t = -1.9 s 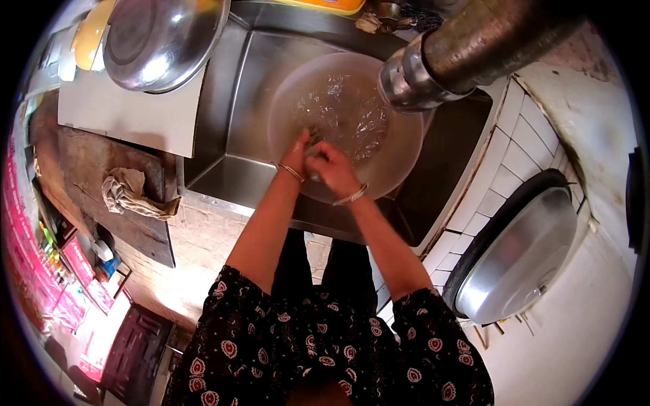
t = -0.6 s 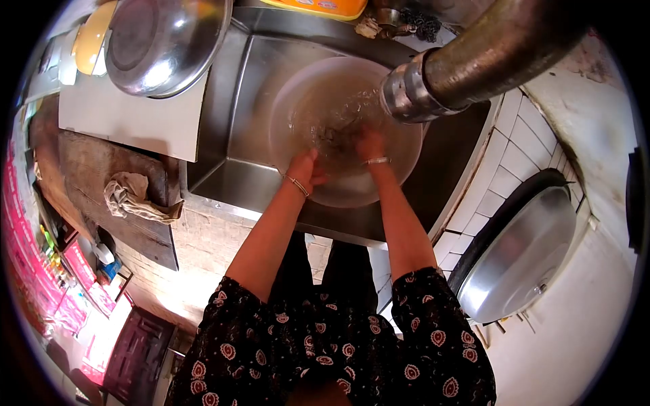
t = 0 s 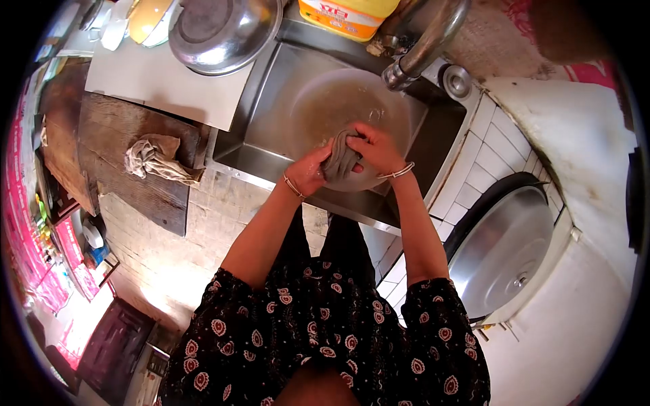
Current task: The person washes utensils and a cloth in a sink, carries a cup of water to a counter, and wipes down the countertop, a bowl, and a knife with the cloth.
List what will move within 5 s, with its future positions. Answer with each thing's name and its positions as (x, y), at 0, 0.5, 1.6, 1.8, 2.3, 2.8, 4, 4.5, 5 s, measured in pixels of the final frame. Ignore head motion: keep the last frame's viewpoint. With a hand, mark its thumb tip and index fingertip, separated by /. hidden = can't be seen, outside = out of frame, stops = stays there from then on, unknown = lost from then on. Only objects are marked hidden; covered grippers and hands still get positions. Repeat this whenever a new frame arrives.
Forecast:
grey-brown dishcloth: (341, 157) (352, 170) (368, 174) (366, 172) (368, 212) (371, 181) (372, 182) (357, 184) (270, 194)
left hand: (331, 137)/(354, 141) (348, 186)/(355, 172) (358, 176)/(352, 168) (362, 176)/(356, 161) (388, 228)/(379, 215) (365, 182)/(357, 173) (368, 168)/(365, 159) (354, 172)/(348, 164) (271, 207)/(257, 183)
right hand: (348, 139)/(344, 127) (351, 162)/(348, 152) (367, 171)/(373, 158) (357, 183)/(354, 163) (374, 200)/(365, 182) (375, 171)/(381, 166) (357, 204)/(366, 193) (346, 208)/(349, 200) (262, 215)/(269, 207)

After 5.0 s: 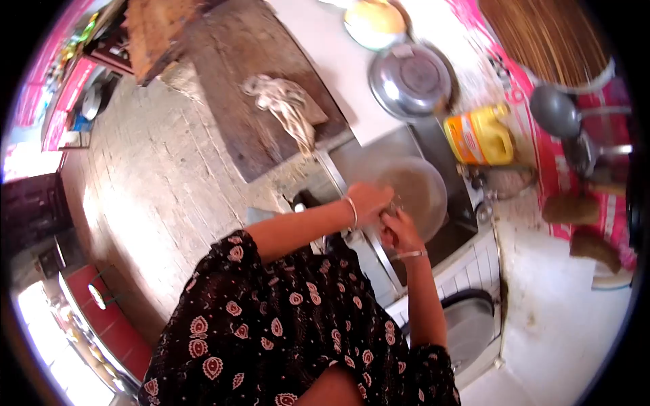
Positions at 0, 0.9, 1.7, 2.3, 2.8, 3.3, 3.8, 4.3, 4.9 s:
grey-brown dishcloth: (392, 208) (266, 208) (116, 239) (74, 229) (61, 225) (56, 160) (53, 125) (56, 101) (80, 67)
left hand: (380, 216)/(383, 195) (243, 214)/(247, 210) (105, 243)/(105, 236) (81, 232)/(81, 224) (58, 238)/(60, 237) (47, 168)/(47, 164) (49, 129)/(51, 123) (54, 104)/(53, 102) (68, 73)/(68, 75)
right hand: (384, 217)/(386, 215) (282, 208)/(273, 194) (126, 231)/(124, 226) (68, 230)/(67, 230) (61, 207)/(61, 206) (64, 149)/(66, 154) (53, 128)/(55, 124) (57, 98)/(59, 99) (77, 69)/(78, 69)

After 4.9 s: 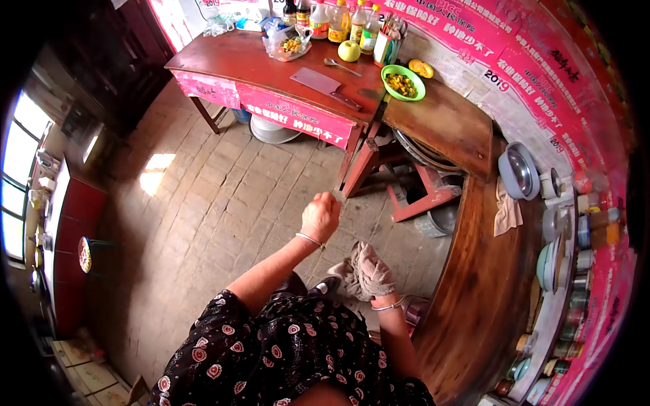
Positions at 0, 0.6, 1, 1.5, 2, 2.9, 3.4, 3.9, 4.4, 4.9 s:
grey-brown dishcloth: (366, 273) (403, 181) (404, 167) (428, 118) (436, 101) (478, 174) (519, 188) (549, 260) (569, 272) (567, 286)
steel cleaver with dark handle: (321, 84) (318, 79) (315, 84) (345, 85) (436, 93) (484, 141) (528, 165) (575, 249) (583, 265) hidden
left hand: (338, 204)/(332, 204) (356, 92)/(344, 93) (343, 100)/(331, 93) (343, 106)/(339, 100) (413, 122)/(414, 111) (466, 145)/(469, 138) (525, 172)/(525, 170) (524, 193)/(523, 199) (499, 183)/(497, 189) (492, 186)/(489, 193)
right hand: (358, 262)/(357, 250) (400, 170)/(396, 172) (401, 150)/(394, 157) (419, 121)/(417, 103) (423, 90)/(431, 80) (472, 163)/(472, 162) (521, 169)/(521, 168) (550, 252)/(552, 254) (566, 268)/(566, 271) (567, 279)/(566, 280)

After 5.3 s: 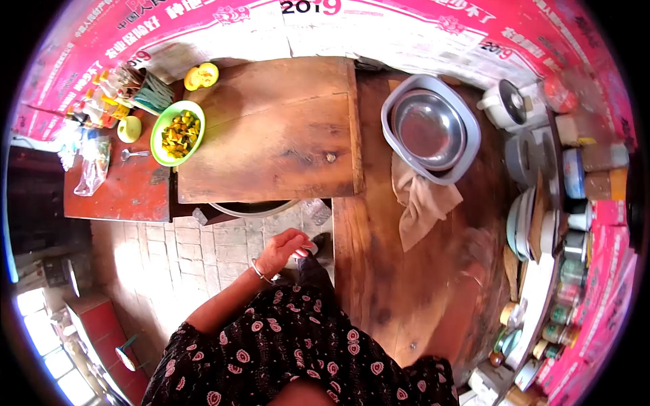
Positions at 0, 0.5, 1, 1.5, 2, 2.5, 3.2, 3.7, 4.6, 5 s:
grey-brown dishcloth: (474, 250) (442, 171) (342, 224) (191, 283) (145, 236) (129, 188) (130, 156) (114, 230) (87, 232) (87, 254)
metal spoon: (132, 154) (132, 154) (132, 154) (132, 154) (132, 154) (132, 154) (129, 150) (112, 223) (97, 256) (98, 260)
grey plastic basin with nested steel bowl: (430, 128) (441, 102) stops
left hand: (300, 238)/(308, 240) (235, 259)/(244, 260) (221, 260)/(232, 260) (173, 296)/(182, 293) (155, 310)/(162, 307) (147, 313)/(153, 309) (134, 312)/(139, 309) (99, 253)/(103, 246) (91, 266)/(94, 269) (90, 269)/(93, 269)
right hand: (471, 240)/(471, 240) (455, 148)/(454, 146) (345, 189)/(336, 205) (177, 259)/(175, 259) (132, 222)/(138, 227) (121, 191)/(124, 191) (127, 160)/(126, 153) (107, 232)/(112, 231) (87, 238)/(84, 233) (85, 257)/(84, 253)

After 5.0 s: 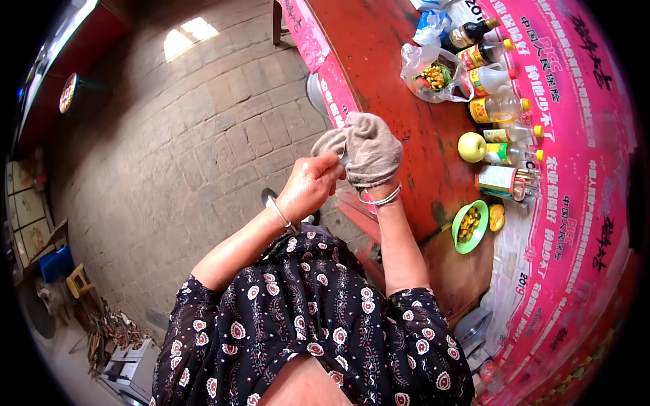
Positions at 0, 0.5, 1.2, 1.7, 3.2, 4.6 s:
grey-brown dishcloth: (368, 149) (383, 151) (516, 228) (532, 222) (211, 11) hidden
metal spoon: (342, 158) (351, 153) (514, 200) (530, 195) hidden hidden
left hand: (342, 167)/(343, 177) (335, 169)/(331, 180) (400, 195)/(397, 199) (406, 190)/(405, 193) unknown
right hand: (348, 130)/(354, 122) (368, 128)/(374, 123) (520, 212)/(529, 215) (540, 208)/(545, 213) (199, 10)/outside unknown

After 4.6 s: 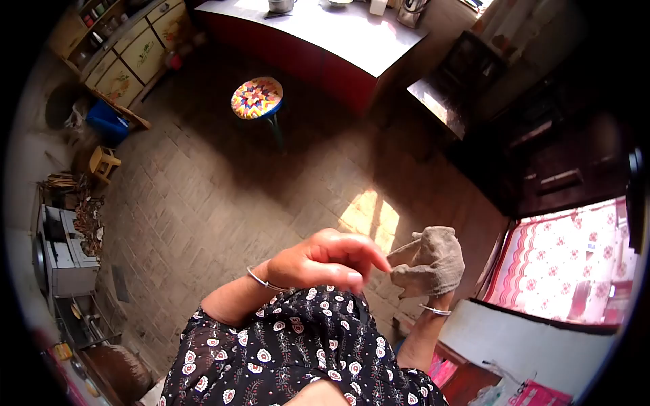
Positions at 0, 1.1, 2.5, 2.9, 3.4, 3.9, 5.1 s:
grey-brown dishcloth: (433, 262) (360, 33) (317, 19) (362, 32) (369, 18) (376, 19) (406, 36)
left hand: (358, 279)/(384, 267) (342, 38)/(349, 40) (330, 17)/(322, 11) (369, 32)/(372, 27) (380, 19)/(380, 13) (388, 18)/(390, 13) (421, 35)/(423, 31)
right hand: (411, 258)/(428, 236) (369, 36)/(368, 27) (393, 54)/(399, 57) (399, 51)/(403, 58) stops

